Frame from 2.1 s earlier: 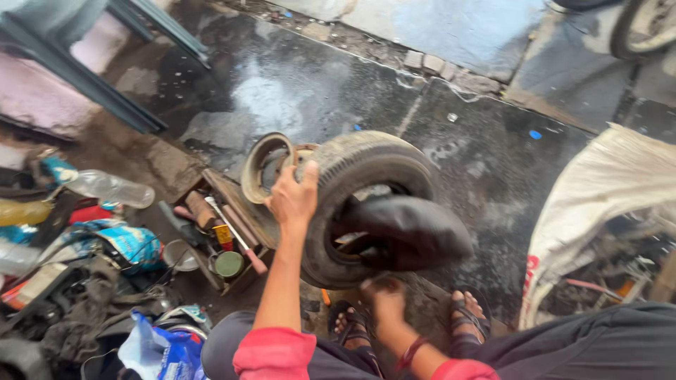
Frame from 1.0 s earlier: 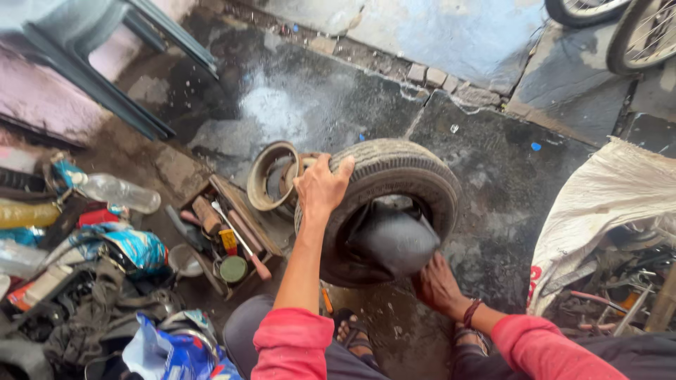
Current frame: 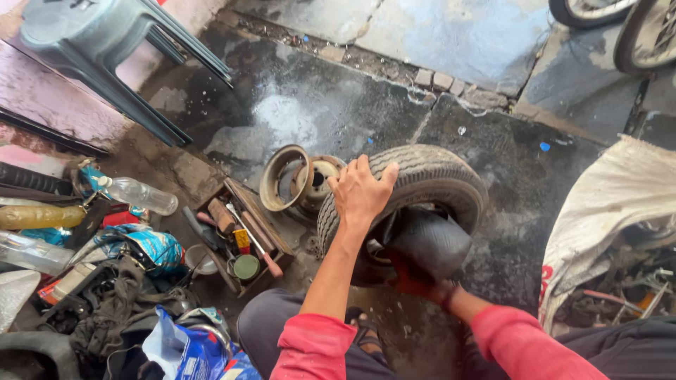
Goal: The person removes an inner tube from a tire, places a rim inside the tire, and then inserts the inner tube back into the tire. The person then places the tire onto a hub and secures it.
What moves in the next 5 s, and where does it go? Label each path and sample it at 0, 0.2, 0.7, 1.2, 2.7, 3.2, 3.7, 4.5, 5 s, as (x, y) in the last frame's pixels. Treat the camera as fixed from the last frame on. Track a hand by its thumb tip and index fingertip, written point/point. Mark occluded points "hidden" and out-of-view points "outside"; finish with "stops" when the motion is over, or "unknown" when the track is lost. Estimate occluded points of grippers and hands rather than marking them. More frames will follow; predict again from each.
small worn tire: (401, 214) (400, 215) (400, 213) (396, 208) (399, 217) (413, 213) (408, 212) (412, 215) (426, 210)
black rubber inner tube: (427, 243) (424, 241) (424, 238) (425, 228) (385, 232) (400, 230) (388, 240) (393, 247) (408, 217)
left hand: (393, 167)/(363, 158) (387, 169)/(358, 162) (382, 168)/(354, 161) (376, 162)/(347, 159) (376, 209)/(382, 204) (425, 233)/(435, 236) (412, 220)/(423, 222) (446, 280)/(446, 261) (433, 230)/(433, 215)
right hand: (380, 280)/(367, 250) (377, 278)/(361, 242) (364, 277)/(351, 240) (387, 264)/(372, 242) (392, 208)/(390, 153) (419, 200)/(420, 151) (402, 214)/(394, 163) (406, 215)/(400, 159) (432, 184)/(439, 139)

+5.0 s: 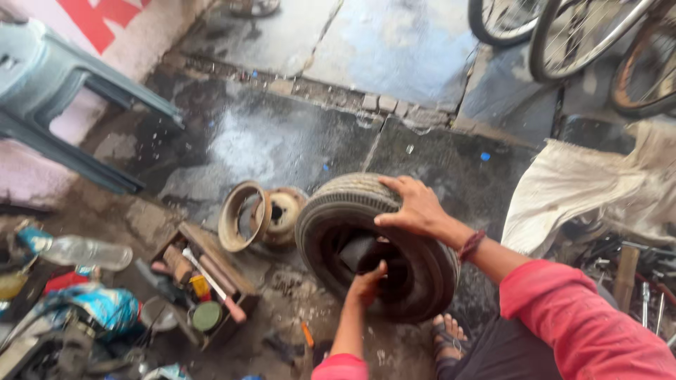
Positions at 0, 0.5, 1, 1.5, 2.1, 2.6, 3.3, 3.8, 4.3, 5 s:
small worn tire: (377, 248) (380, 249) (380, 252) (380, 253) (376, 259) (373, 262) (369, 267) (377, 257) (382, 244) (395, 252)
black rubber inner tube: (364, 253) (374, 257) (366, 256) (363, 254) (354, 263) (351, 264) (339, 266) hidden hidden hidden
left hand: (389, 264)/(390, 247) (422, 249)/(422, 243) (378, 241)/(409, 235) (367, 253)/(388, 233) (367, 242)/(386, 225) (372, 225)/(380, 215) (350, 232)/(357, 218) (369, 242)/(368, 234) (403, 321)/(398, 268) (375, 327)/(386, 296)
right hand: (379, 224)/(381, 180) (390, 228)/(394, 183) (386, 226)/(391, 182) (385, 229)/(392, 183) (377, 234)/(387, 188) (375, 242)/(385, 195) (366, 248)/(375, 199) (378, 222)/(392, 175) (407, 227)/(401, 192) (419, 322)/(412, 295)

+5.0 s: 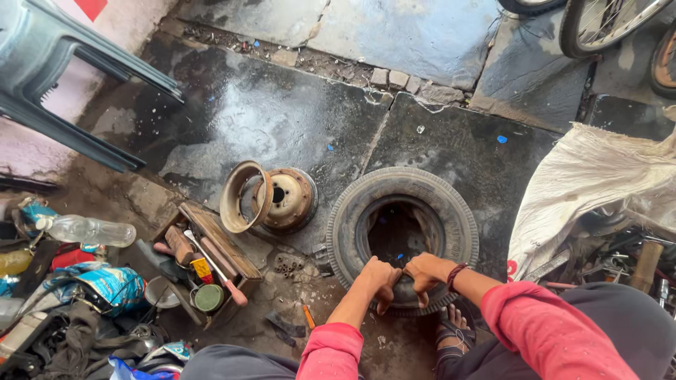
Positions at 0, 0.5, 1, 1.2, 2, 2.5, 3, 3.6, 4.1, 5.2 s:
small worn tire: (401, 237) (401, 240) (399, 240) (402, 240) (403, 238) (404, 239) (383, 245) stops
left hand: (379, 313)/(391, 281) (376, 226)/(371, 194) (380, 199)/(392, 170) (381, 196)/(394, 169) (375, 205)/(378, 169) (364, 232)/(352, 191) (353, 227)/(349, 187) (393, 296)/(389, 282) (428, 224)/(426, 204) (251, 199)/(273, 207)
right hand: (424, 311)/(417, 282) (412, 219)/(418, 178) (425, 206)/(420, 166) (429, 199)/(423, 162) (431, 203)/(427, 163) (427, 219)/(427, 179) (365, 292)/(374, 275) (402, 308)/(397, 268) (429, 202)/(426, 191) (415, 214)/(416, 193)

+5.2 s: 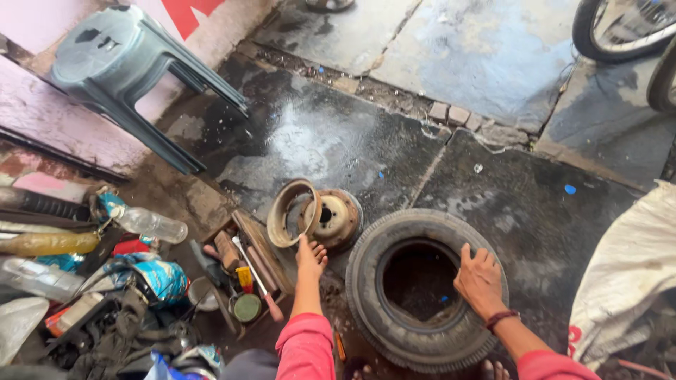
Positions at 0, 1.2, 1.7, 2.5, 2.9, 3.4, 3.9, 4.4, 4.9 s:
beige ring-shaped rim half: (294, 213) (316, 235) (374, 285) (413, 299) (422, 286) stops
left hand: (298, 223)/(317, 233) (331, 274)/(321, 223) (317, 290)/(322, 242) (375, 294)/(377, 270) (385, 273)/(386, 250) (431, 260)/(424, 264) (429, 238)/(430, 249) (424, 233)/(433, 247) (393, 263)/(403, 232)
right hand: (464, 263)/(467, 242) (452, 273)/(461, 249) (451, 271)/(408, 263) (451, 317)/(439, 319) (458, 303)/(441, 303) (444, 299)/(427, 304) (456, 294)/(432, 303) (446, 302)/(455, 323) (452, 311)/(467, 312)

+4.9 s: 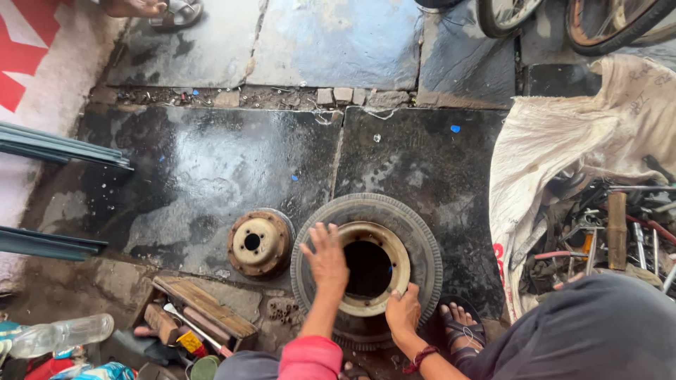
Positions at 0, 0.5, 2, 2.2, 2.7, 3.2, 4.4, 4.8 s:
beige ring-shaped rim half: (364, 268) (362, 266) (350, 261) (350, 256) (343, 248) (357, 266) (349, 252) (348, 259)
left hand: (335, 256)/(331, 225) (333, 256)/(330, 225) (361, 286)/(361, 278) (350, 267)/(350, 264) (354, 261)/(352, 260) (377, 228)/(368, 231) (356, 283)/(348, 284) (344, 258)/(339, 255)
right hand: (394, 280)/(408, 273) (389, 276)/(408, 267) (368, 282)/(373, 279) (368, 283)/(375, 278) (358, 281)/(367, 274) (366, 281)/(372, 278) (365, 281)/(376, 279) (360, 292)/(365, 279)

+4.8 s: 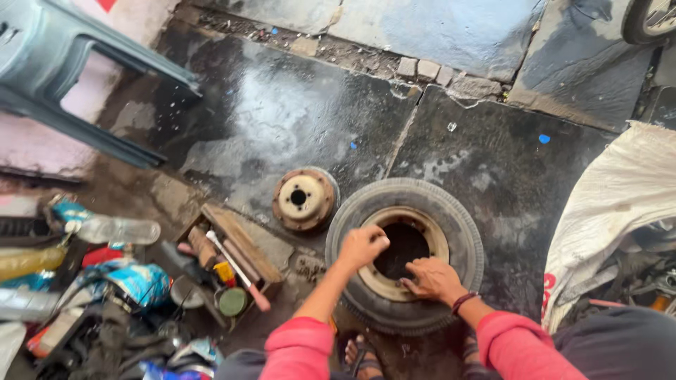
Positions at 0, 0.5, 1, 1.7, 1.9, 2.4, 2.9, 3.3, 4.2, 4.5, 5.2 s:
small worn tire: (405, 255) (402, 253) (439, 210) (452, 209) (457, 209) (469, 204) (471, 204) (469, 203) (443, 205) (442, 199) (458, 193)
beige ring-shaped rim half: (402, 253) (392, 272) (422, 242) (432, 233) (435, 232) (444, 225) (442, 223) (433, 218) (415, 230) (416, 228) (430, 208)
left hand: (388, 244)/(383, 239) (319, 274)/(308, 253) (368, 270)/(365, 249) (472, 262)/(468, 232) (508, 284)/(474, 236) (545, 294)/(482, 220) (553, 297)/(494, 212) (507, 199)/(461, 181) (441, 180)/(388, 159) (405, 164)/(378, 143) (440, 186)/(406, 164)
right hand: (396, 283)/(404, 271) (393, 344)/(366, 291) (485, 207)/(449, 175) (525, 213)/(479, 179) (528, 204)/(484, 177) (545, 190)/(502, 184) (555, 189)/(505, 188) (544, 193)/(501, 192) (489, 201)/(458, 169) (481, 188)/(449, 163) (514, 174)/(476, 178)

